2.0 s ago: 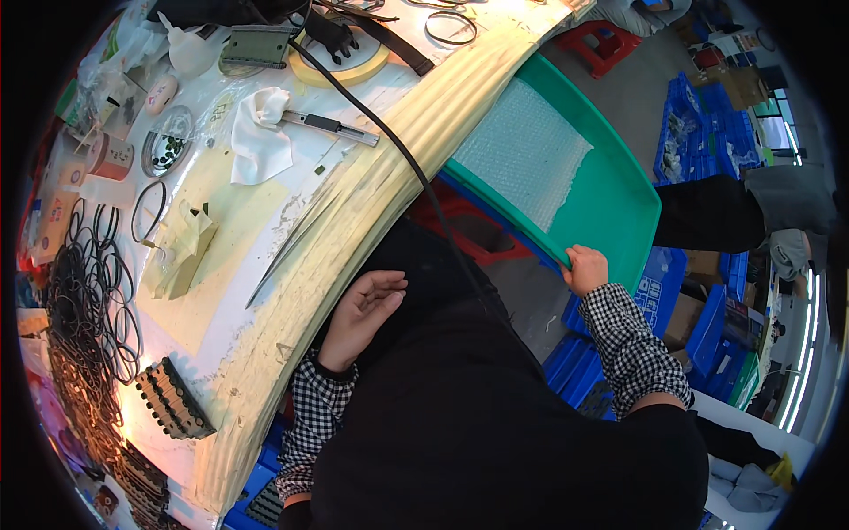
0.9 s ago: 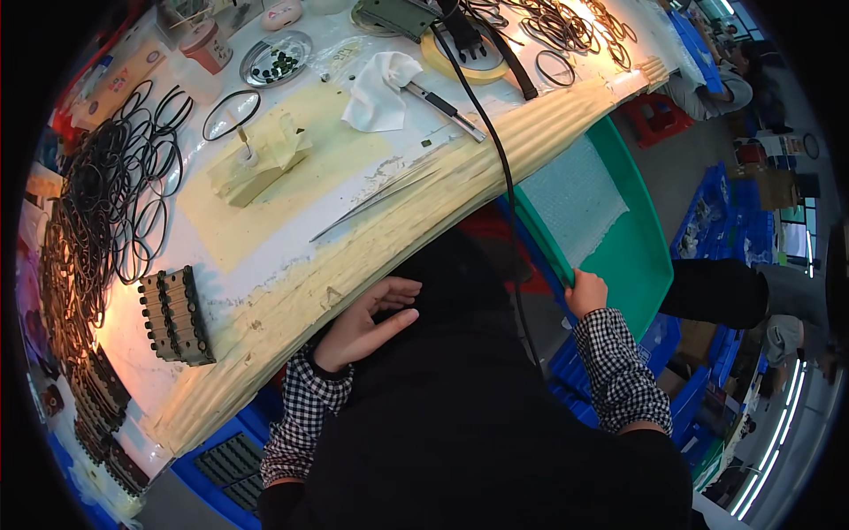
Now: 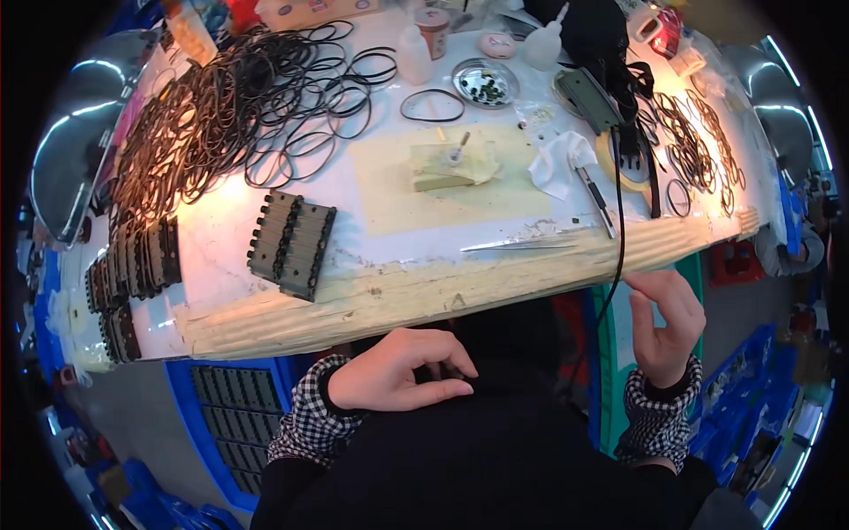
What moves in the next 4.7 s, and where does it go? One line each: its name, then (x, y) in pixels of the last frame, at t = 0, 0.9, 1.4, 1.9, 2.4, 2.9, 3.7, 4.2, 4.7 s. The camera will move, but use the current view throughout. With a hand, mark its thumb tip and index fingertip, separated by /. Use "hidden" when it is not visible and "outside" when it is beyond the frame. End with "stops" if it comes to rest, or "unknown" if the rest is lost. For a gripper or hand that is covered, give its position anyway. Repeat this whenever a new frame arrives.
stacked pair of green toy tank chassis: (154, 256) (154, 256) (154, 256) (153, 252) (167, 256) (162, 254) (393, 292) (397, 288) (391, 294)
left hand: (461, 391)/(467, 376) (173, 259)/(151, 259) (186, 258)/(163, 254) (188, 259)/(162, 249) (184, 255)/(156, 252) (175, 251)/(140, 247) (395, 323)/(381, 265) (393, 320)/(381, 260) (391, 321)/(366, 238)
right hand: (633, 288)/(634, 275) (507, 278)/(502, 265) (497, 281)/(491, 268) (497, 289)/(491, 276) (488, 293)/(484, 280) (485, 296)/(483, 285) (460, 286)/(431, 240) (453, 290)/(426, 237) (453, 296)/(419, 243)

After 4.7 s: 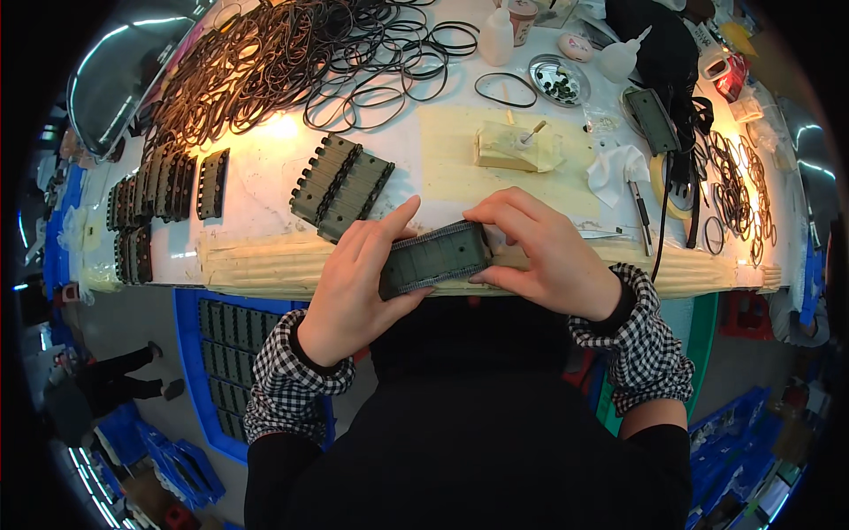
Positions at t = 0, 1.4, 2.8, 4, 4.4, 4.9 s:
stacked pair of green toy tank chassis: (435, 258) (469, 223) (468, 214) (434, 182) (432, 185) (450, 174)
left hand: (423, 288)/(421, 197) (464, 244)/(469, 199) (464, 239)/(466, 192) (423, 206)/(419, 159) (418, 207)/(417, 161) (431, 200)/(430, 148)
right hand: (491, 275)/(471, 214) (518, 243)/(517, 187) (520, 241)/(531, 218) (599, 175)/(616, 144) (640, 228)/(647, 191) (639, 94)/(656, 83)

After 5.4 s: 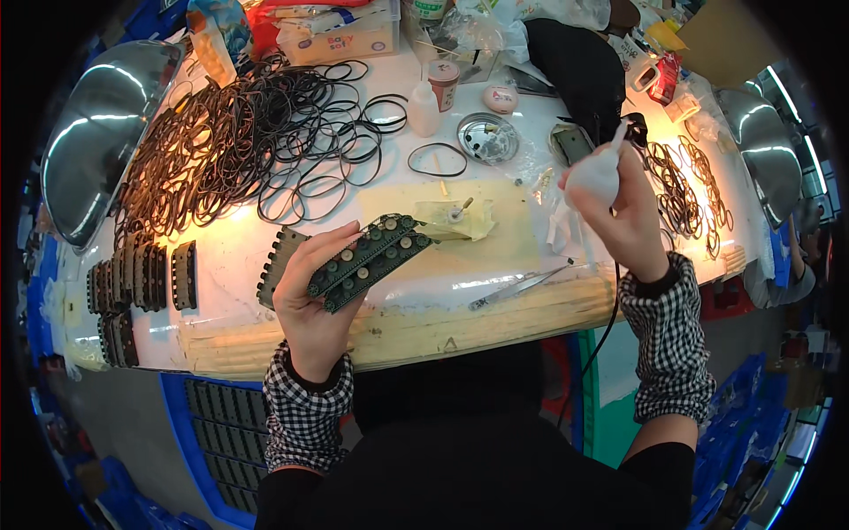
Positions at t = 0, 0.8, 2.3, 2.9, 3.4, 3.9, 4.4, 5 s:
stacked pair of green toy tank chassis: (370, 260) (351, 241) (399, 276) (402, 280) stops
white glue squeeze bottle with long nozzle: (596, 176) (541, 208) (539, 113) stops
thin glue applicator needle: (464, 207) (464, 207) (464, 207) (485, 227) (469, 231) (479, 217) (479, 213) (482, 241)
left hand: (372, 276)/(356, 237) (356, 262)/(337, 222) (397, 292)/(389, 253) (402, 296)/(395, 255) (404, 297)/(399, 257) stops
right hand: (573, 194)/(581, 170) (569, 219)/(546, 186) (487, 210)/(488, 191) (503, 218)/(507, 215) (494, 216)/(488, 219) (506, 205)/(503, 208) (494, 209)/(505, 206) (507, 224)/(500, 225)

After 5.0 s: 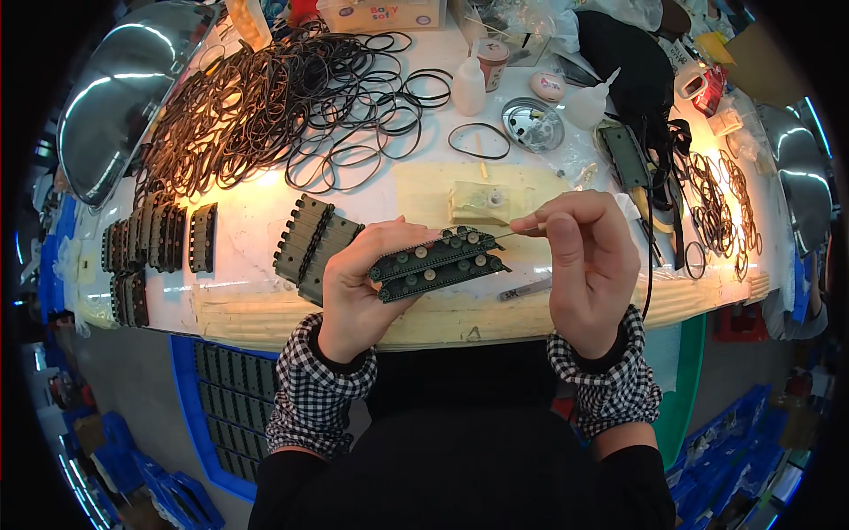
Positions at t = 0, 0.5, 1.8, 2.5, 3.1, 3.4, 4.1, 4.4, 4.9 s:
stacked pair of green toy tank chassis: (438, 264) (440, 264) (444, 269) (449, 269) (450, 273) stops
thin glue applicator needle: (523, 231) (488, 230) (456, 237) (472, 231) (434, 251) (424, 262) (463, 228) (508, 193) (435, 285)
left hand: (435, 281)/(436, 237) (437, 284)/(437, 239) (442, 285)/(445, 242) (447, 289)/(448, 245) (447, 288)/(452, 247) (449, 287)/(450, 251) (447, 287)/(452, 248) (444, 292)/(451, 252) (449, 295)/(456, 255)
right hand: (551, 215)/(543, 216) (505, 221)/(506, 220) (474, 230)/(480, 230) (487, 226)/(498, 226) (457, 237)/(469, 232) (443, 249)/(451, 243) (492, 212)/(501, 214) (530, 185)/(540, 184) (458, 271)/(469, 263)

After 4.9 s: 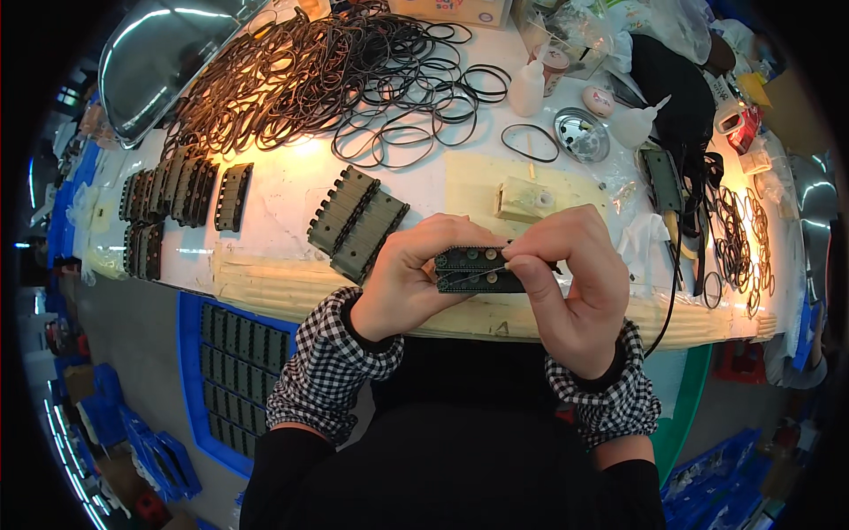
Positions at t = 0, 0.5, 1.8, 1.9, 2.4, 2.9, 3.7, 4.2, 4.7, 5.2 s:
stacked pair of green toy tank chassis: (494, 269) (493, 269) (484, 262) (482, 260) stops
thin glue applicator needle: (486, 272) (475, 270) (580, 200) (575, 195) (560, 253) (535, 255) (590, 231) (559, 250) (565, 202) (568, 248)
left hand: (486, 286)/(500, 248) (486, 283)/(496, 247) (475, 281)/(487, 237) (473, 280)/(483, 234) (473, 276)/(485, 235) (478, 281)/(487, 236) (473, 275)/(484, 232) stops
right hand: (507, 261)/(521, 254) (491, 259)/(502, 254) (605, 199)/(612, 205) (597, 196)/(607, 196) (573, 240)/(583, 238) (541, 250)/(552, 248) (604, 224)/(609, 224) (567, 238)/(570, 239) (590, 195)/(596, 198) (600, 234)/(583, 230)

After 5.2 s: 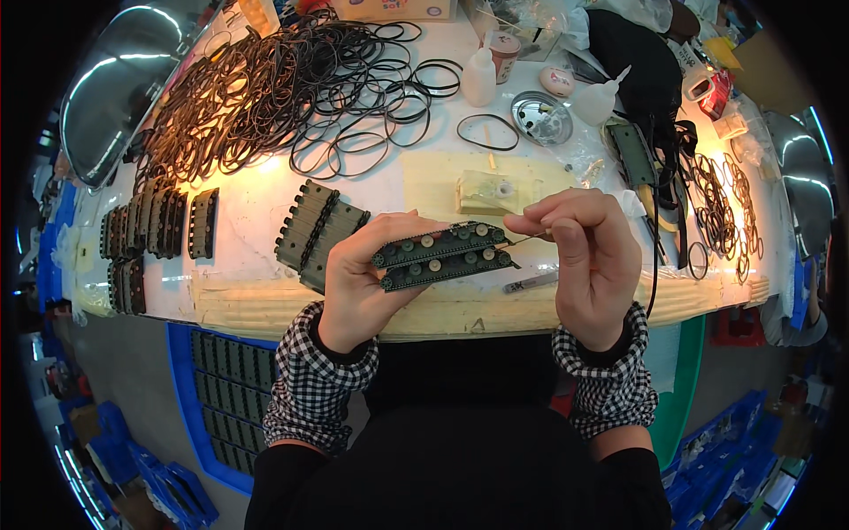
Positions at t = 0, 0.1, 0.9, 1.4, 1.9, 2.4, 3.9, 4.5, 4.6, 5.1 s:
stacked pair of green toy tank chassis: (443, 256) (442, 257) (441, 255) (424, 242) (425, 243) (425, 244) (440, 283) (444, 272) (433, 280) (414, 237)
thin glue applicator needle: (531, 238) (530, 237) (531, 198) (532, 216) (517, 217) (528, 184) hidden hidden hidden (520, 188)
left hand: (437, 275)/(440, 231) (437, 275)/(440, 231) (435, 274)/(435, 228) (417, 256)/(414, 213) (420, 257)/(416, 214) (420, 256)/(415, 215) (437, 301)/(345, 162) (435, 306)/(429, 236) (435, 306)/(432, 246) (405, 252)/(401, 209)
right hand: (562, 220)/(545, 218) (561, 221)/(544, 219) (564, 190)/(567, 192) (564, 203)/(548, 205) (542, 205)/(534, 206) (550, 181)/(558, 182) (487, 303)/(465, 252) (482, 288)/(473, 241) (477, 287)/(468, 240) (536, 196)/(544, 174)

